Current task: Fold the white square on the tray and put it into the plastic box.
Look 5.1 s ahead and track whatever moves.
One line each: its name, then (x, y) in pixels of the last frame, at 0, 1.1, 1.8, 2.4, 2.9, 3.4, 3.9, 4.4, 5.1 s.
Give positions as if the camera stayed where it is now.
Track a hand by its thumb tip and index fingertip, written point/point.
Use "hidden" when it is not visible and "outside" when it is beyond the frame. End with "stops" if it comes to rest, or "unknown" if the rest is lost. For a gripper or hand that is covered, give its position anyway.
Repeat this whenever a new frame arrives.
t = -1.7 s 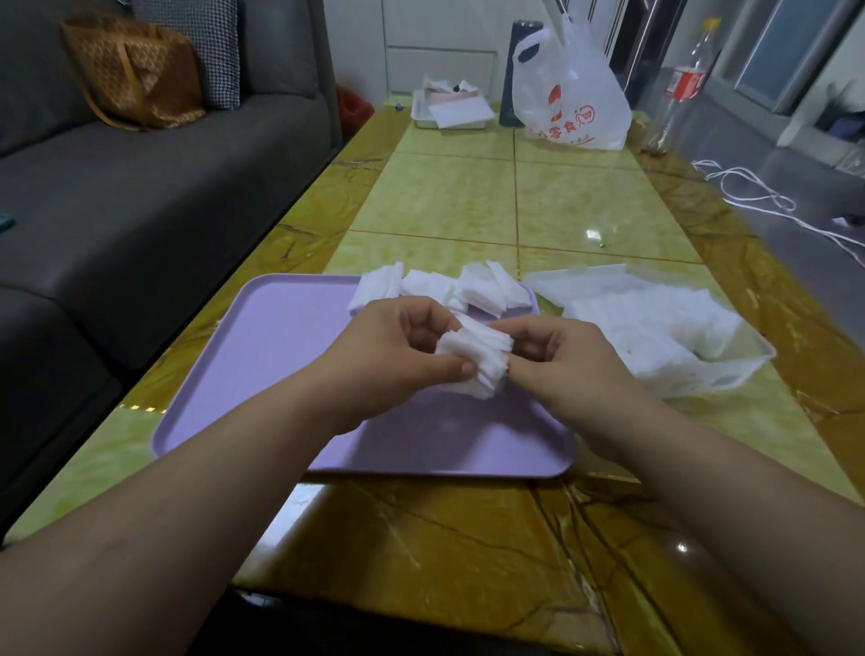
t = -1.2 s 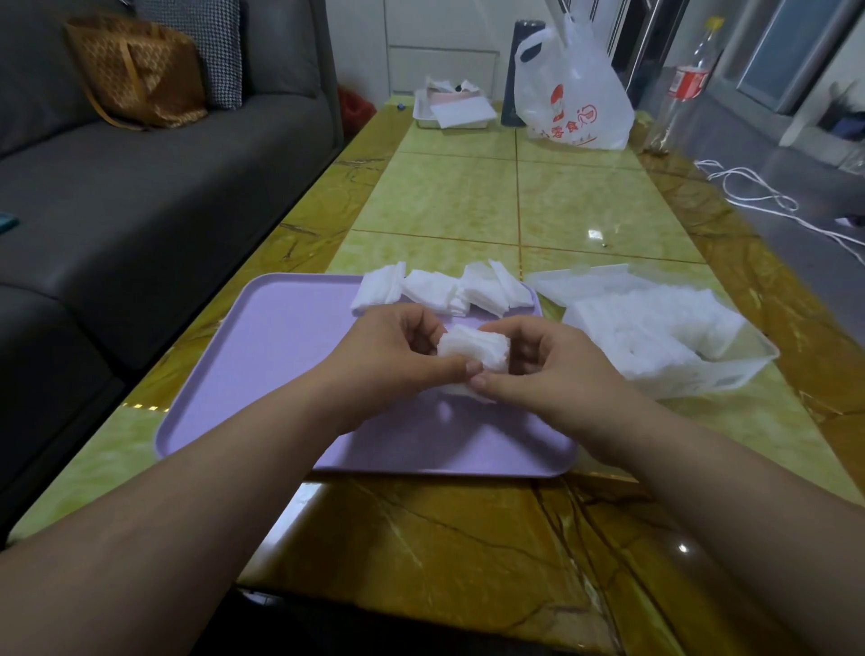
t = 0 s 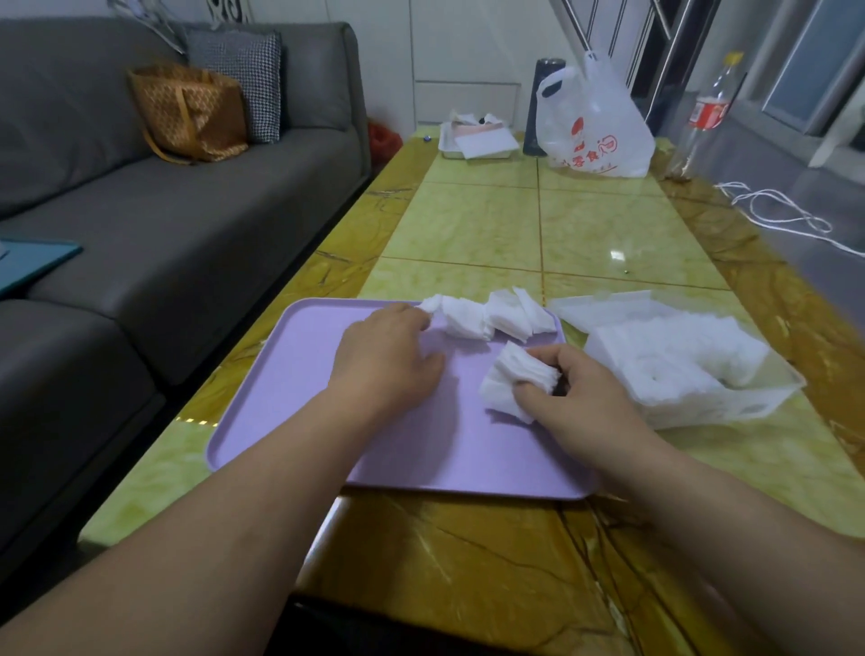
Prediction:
thick stack of white cotton squares: (519, 379) (506, 384) (502, 378) (506, 382) (505, 391) (523, 356) (732, 285) (752, 341) (723, 364)
small pile of white cotton squares: (427, 308) (491, 380) (494, 383) (500, 391) hidden hidden hidden hidden hidden
left hand: (440, 347)/(425, 321) (483, 392)/(489, 376) (464, 376)/(456, 368) (474, 391)/(471, 377) (494, 418)/(481, 400) (531, 388)/(517, 356) (718, 310)/(714, 314) (705, 364)/(731, 360) (704, 376)/(718, 383)
right hand: (517, 384)/(517, 360) (509, 413)/(497, 377) (505, 404)/(505, 357) (490, 435)/(497, 357) (513, 422)/(490, 362) (542, 392)/(530, 318) (738, 293)/(725, 297) (738, 357)/(766, 362) (727, 367)/(766, 383)

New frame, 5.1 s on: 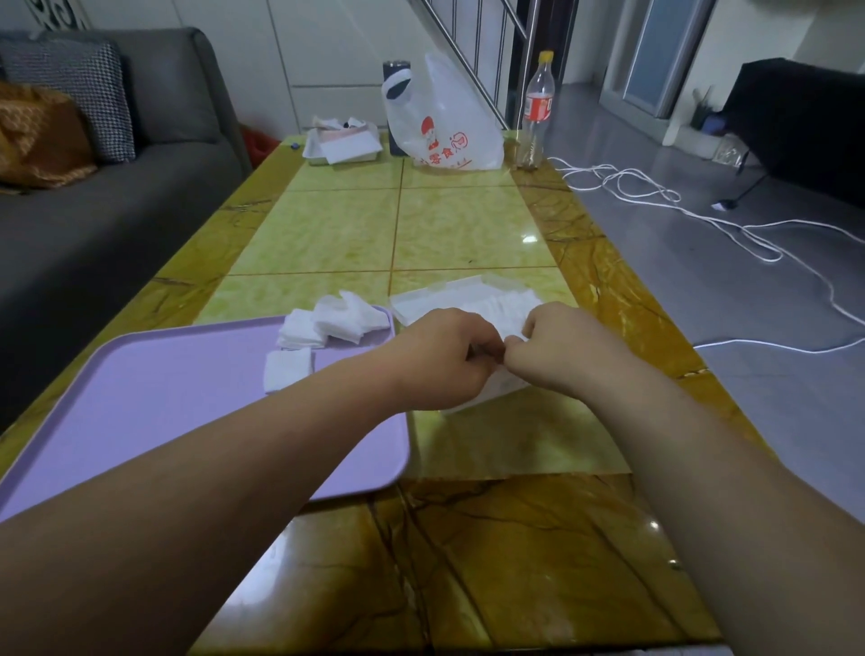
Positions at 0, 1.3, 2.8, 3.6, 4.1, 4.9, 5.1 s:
bunch of white cotton squares: (349, 317) (361, 326) (313, 390) (318, 373) (314, 377) (347, 359) (352, 355)
left hand: (488, 352)/(503, 356) (347, 351)/(363, 305) (262, 395)/(292, 371) (287, 376)/(291, 337) (296, 375)/(293, 349) (277, 369)/(272, 352) (300, 391)/(277, 376)
right hand: (514, 340)/(538, 350) (359, 374)/(370, 299) (345, 396)/(332, 397) (338, 369)/(338, 368) (334, 364)/(315, 373) (348, 346)/(351, 351) (357, 352)/(358, 345)

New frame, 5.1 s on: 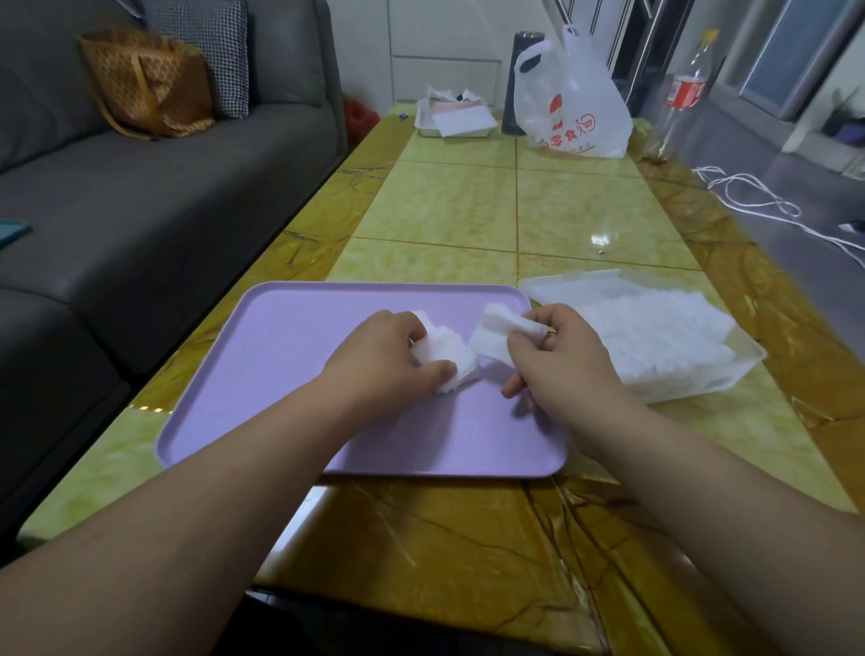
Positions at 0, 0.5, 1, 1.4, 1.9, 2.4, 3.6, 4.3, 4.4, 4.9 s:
small pile of white cotton squares: hidden hidden hidden hidden (414, 318) (414, 318) hidden (428, 337) (437, 345) (425, 391)
bunch of white cotton squares: (504, 334) (505, 340) (477, 359) (469, 362) (477, 363) (476, 364) (476, 365) (482, 362) (487, 354) (483, 351)
small pile of white cotton squares: (445, 353) (449, 356) (469, 368) hidden hidden hidden hidden hidden hidden hidden
thin stack of white cotton squares: (387, 409) (387, 409) (387, 409) (387, 409) (387, 409) hidden (451, 385) hidden hidden hidden
left hand: (450, 363)/(425, 344) (446, 364)/(437, 328) (454, 383)/(461, 357) (452, 374)/(452, 349) (464, 389)/(457, 349) (459, 390)/(471, 351) (468, 380)/(462, 366) (415, 342)/(418, 342) (425, 341)/(420, 354) (433, 385)/(419, 368)
right hand: (516, 333)/(516, 326) (521, 341)/(517, 334) (488, 348)/(477, 341) (491, 379)/(467, 362) (502, 383)/(480, 321) (484, 386)/(460, 323) (485, 373)/(470, 351) (484, 377)/(486, 351) (489, 368)/(492, 341) (486, 357)/(494, 336)

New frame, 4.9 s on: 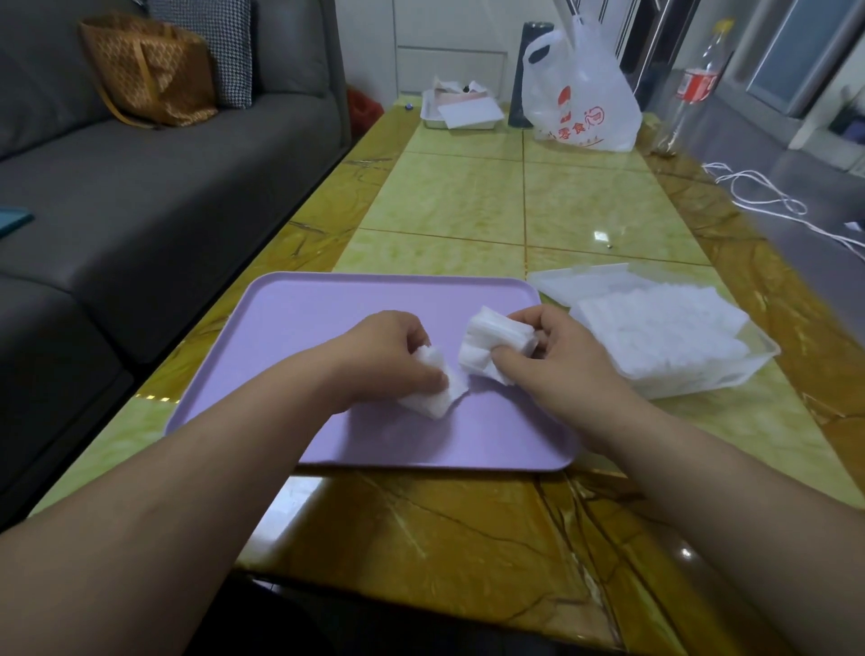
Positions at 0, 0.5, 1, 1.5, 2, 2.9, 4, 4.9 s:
translucent plastic box with hinged lid: (668, 338) (668, 338) (668, 338) (668, 338) (668, 338) (668, 338) (668, 338) (643, 342)
small pile of white cotton squares: (435, 383) (480, 355) hidden hidden hidden hidden hidden hidden
bunch of white cotton squares: (493, 344) (491, 354) (484, 352) (478, 355) (523, 308) (791, 296) (742, 325) hidden
left hand: (442, 377)/(428, 360) (469, 359)/(469, 341) (478, 373)/(470, 327) (483, 381)/(473, 362) (526, 346)/(521, 314) (740, 345)/(727, 363) (726, 341)/(720, 343) (588, 288)/(550, 283)
right hand: (496, 350)/(504, 328) (496, 376)/(489, 341) (481, 386)/(480, 339) (481, 341)/(467, 317) (535, 351)/(526, 266) (773, 304)/(789, 324) (752, 342)/(754, 320) (741, 316)/(730, 296)

